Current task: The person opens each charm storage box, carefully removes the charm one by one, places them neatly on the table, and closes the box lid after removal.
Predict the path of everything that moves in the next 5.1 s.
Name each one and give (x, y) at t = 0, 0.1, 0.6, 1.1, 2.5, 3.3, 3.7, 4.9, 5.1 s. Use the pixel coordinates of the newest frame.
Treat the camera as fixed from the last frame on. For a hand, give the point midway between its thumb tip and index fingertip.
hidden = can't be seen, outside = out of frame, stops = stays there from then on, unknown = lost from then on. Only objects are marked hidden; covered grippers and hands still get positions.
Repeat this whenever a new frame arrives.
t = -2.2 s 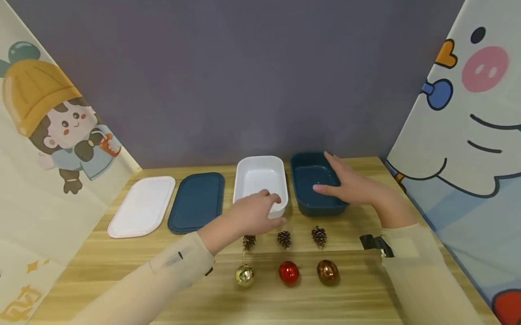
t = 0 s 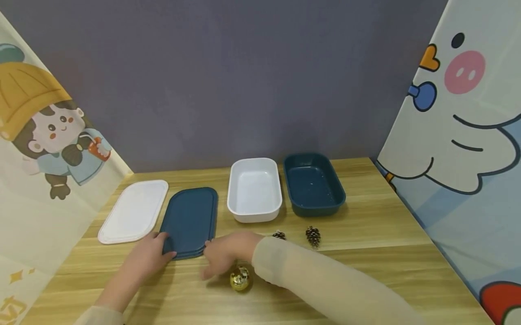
dark teal box lid: (190, 222) (189, 223) (185, 226) (185, 229) (168, 207) (201, 165) (231, 158) (309, 171) (311, 175)
left hand: (171, 246) (170, 248) (166, 236) (162, 227) (135, 207) (168, 177) (202, 165) (287, 175) (287, 182)
right hand: (204, 271) (204, 272) (201, 235) (202, 227) (205, 193) (239, 167) (264, 156) (333, 169) (337, 172)

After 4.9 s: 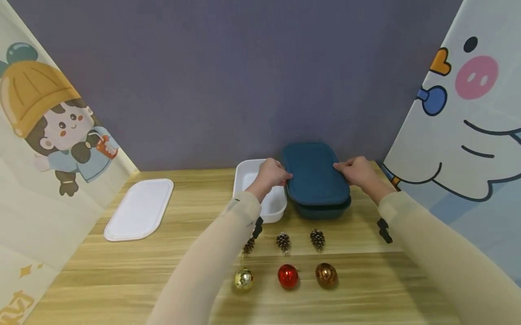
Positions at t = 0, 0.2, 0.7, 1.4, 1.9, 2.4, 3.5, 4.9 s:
dark teal box lid: (315, 173) (317, 178) (318, 181) stops
left hand: (293, 177) (293, 184) (293, 187) (296, 188) (299, 191) (303, 193) (304, 191) unknown
right hand: (339, 171) (344, 175) (343, 181) (343, 183) (341, 174) (340, 175) (341, 174) (219, 177)

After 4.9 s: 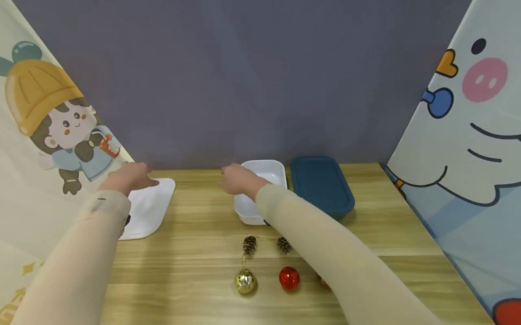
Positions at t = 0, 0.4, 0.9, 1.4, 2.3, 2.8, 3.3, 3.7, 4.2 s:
white box lid: (145, 209) (145, 209) (145, 208) (149, 214) (173, 222) (174, 226) (174, 227) (171, 208) (183, 184)
right hand: (221, 177) (202, 201) (196, 222) (195, 227) (198, 229) (203, 229) (200, 218) (201, 195) (217, 180)

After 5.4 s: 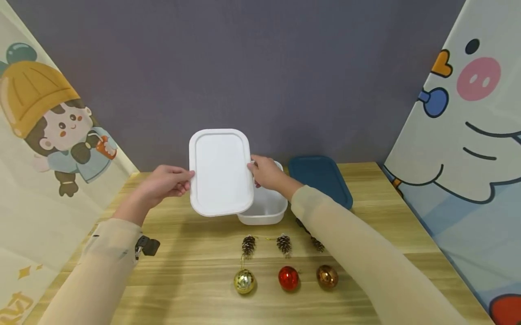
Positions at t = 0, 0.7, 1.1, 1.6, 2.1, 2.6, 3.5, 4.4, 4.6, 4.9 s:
white box lid: (221, 172) (248, 180) (254, 183) (259, 186) stops
left hand: (195, 178) (224, 187) (229, 189) (236, 190) (237, 191) (237, 192) (237, 190) (241, 187) (241, 190) (240, 194)
right hand: (248, 161) (273, 170) (278, 171) (281, 179) (281, 183) stops

